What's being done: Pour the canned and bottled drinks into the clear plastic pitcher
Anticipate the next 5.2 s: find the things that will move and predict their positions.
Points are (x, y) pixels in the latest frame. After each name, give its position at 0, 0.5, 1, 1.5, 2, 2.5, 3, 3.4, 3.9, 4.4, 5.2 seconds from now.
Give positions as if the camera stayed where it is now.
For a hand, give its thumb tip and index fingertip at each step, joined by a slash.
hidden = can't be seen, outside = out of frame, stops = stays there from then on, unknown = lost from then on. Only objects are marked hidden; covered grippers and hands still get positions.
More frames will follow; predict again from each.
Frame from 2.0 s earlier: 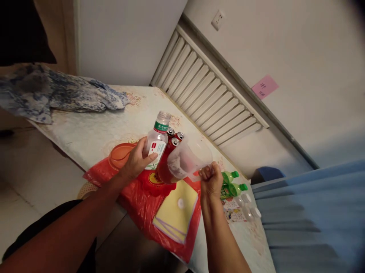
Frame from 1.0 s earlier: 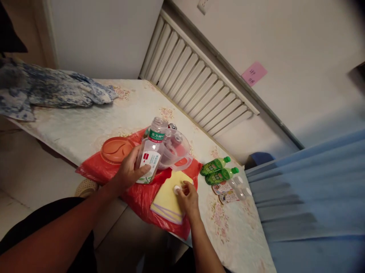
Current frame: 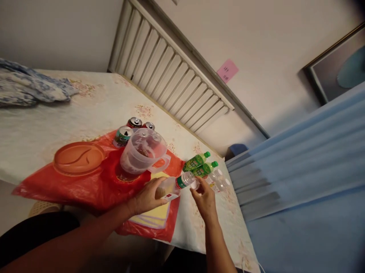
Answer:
clear bottle with green and white label: (173, 187) (175, 186) (175, 186) (174, 187) (174, 187) (174, 187) (175, 189) (184, 189) (224, 210) (237, 219) (230, 197)
white bottle cap: (194, 184) (200, 178) (193, 177) (193, 179) (190, 178) (190, 179) (191, 183) (205, 180) (244, 203) (255, 214) (241, 192)
left hand: (165, 199)/(168, 178) (166, 198)/(169, 178) (167, 198)/(169, 179) (167, 198)/(169, 180) (168, 198)/(170, 179) (168, 199)/(170, 180) (165, 201)/(168, 180) (163, 198)/(165, 180) (162, 196)/(161, 195) (160, 196)/(159, 197) (159, 196)/(159, 193)
right hand: (191, 188)/(194, 177) (198, 183)/(197, 171) (192, 180)/(189, 172) (190, 181)/(187, 177) (188, 174)/(192, 179) (186, 177)/(189, 178) (168, 201)/(173, 188) (180, 196)/(185, 185) (218, 210)/(219, 205) (233, 217)/(232, 216) (227, 197)/(228, 196)

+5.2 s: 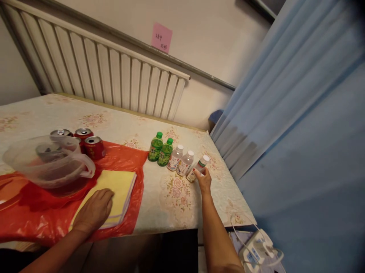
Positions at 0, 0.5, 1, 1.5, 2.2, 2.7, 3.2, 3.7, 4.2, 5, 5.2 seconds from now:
left hand: (112, 199)/(115, 195) (112, 198)/(115, 195) (111, 199)/(114, 195) (111, 199)/(115, 195) (112, 199)/(115, 196) (108, 201)/(113, 200) (107, 203)/(112, 203) (107, 203)/(112, 202) (115, 200)/(120, 187) (124, 190)/(123, 179) (125, 190)/(124, 179)
right hand: (195, 170)/(200, 168) (191, 180)/(194, 176) (190, 180)/(193, 176) (190, 180)/(193, 176) (190, 180)/(194, 176) (191, 183)/(197, 178) (191, 192)/(193, 188) (186, 196)/(187, 192) stops

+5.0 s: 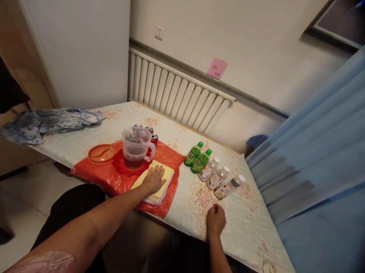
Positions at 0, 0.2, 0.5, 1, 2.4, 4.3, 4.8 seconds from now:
red drink can: (154, 140) (154, 140) (154, 140) (154, 140) hidden (157, 137) (167, 163)
left hand: (165, 179)/(165, 170) (165, 179)/(165, 170) (164, 179)/(165, 171) (162, 179)/(163, 172) (159, 182)/(161, 175) (150, 182)/(157, 178) (153, 181)/(158, 172)
right hand: (214, 207)/(214, 204) (214, 208)/(214, 205) (214, 208)/(214, 205) (214, 208)/(214, 205) (212, 208)/(214, 207) (154, 141)/(158, 133) (168, 164)/(177, 153)

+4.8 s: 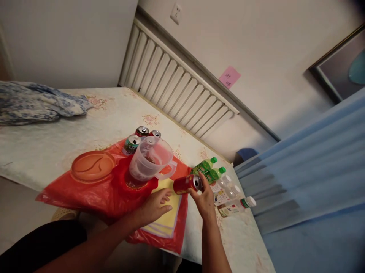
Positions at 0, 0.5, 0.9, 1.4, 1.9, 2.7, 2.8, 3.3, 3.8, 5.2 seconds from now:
clear plastic pitcher: (151, 161) (151, 161) (151, 161) (151, 161) (151, 161) (148, 157) (147, 156) (175, 145) (181, 154) hidden
red drink can: (187, 184) (178, 198) (173, 199) (173, 199) (171, 199) (164, 201) (163, 198) (164, 199) (162, 195) (146, 167)
left hand: (169, 207)/(172, 193) (171, 214)/(175, 187) (173, 213)/(175, 189) (165, 213)/(173, 190) (162, 215)/(172, 190) (155, 221)/(165, 194) (154, 219)/(165, 192) (155, 217)/(166, 190) (153, 213)/(165, 186) (144, 180)/(146, 163)
right hand: (190, 187)/(198, 171) (176, 208)/(184, 184) (171, 210)/(182, 184) (169, 209)/(180, 184) (168, 211)/(178, 185) (171, 158)/(170, 170) (171, 153)/(171, 165) (202, 138)/(205, 152) (210, 143)/(214, 156) unknown

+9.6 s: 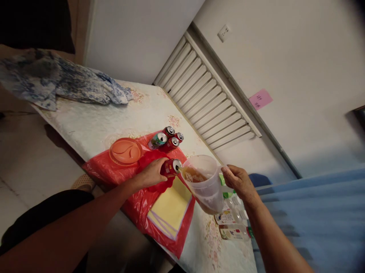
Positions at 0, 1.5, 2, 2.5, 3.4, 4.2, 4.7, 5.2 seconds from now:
clear plastic pitcher: hidden (202, 184) (201, 183) (199, 162) hidden (175, 157) stops
red drink can: (172, 168) (172, 168) (172, 168) (175, 180) (178, 203) (190, 208) (221, 236) (243, 255)
left hand: (165, 178)/(172, 163) (165, 178)/(171, 164) (165, 178)/(171, 165) (164, 195)/(175, 174) (165, 218)/(179, 197) (185, 220)/(193, 200) (180, 209)/(181, 206) (177, 208)/(177, 204)

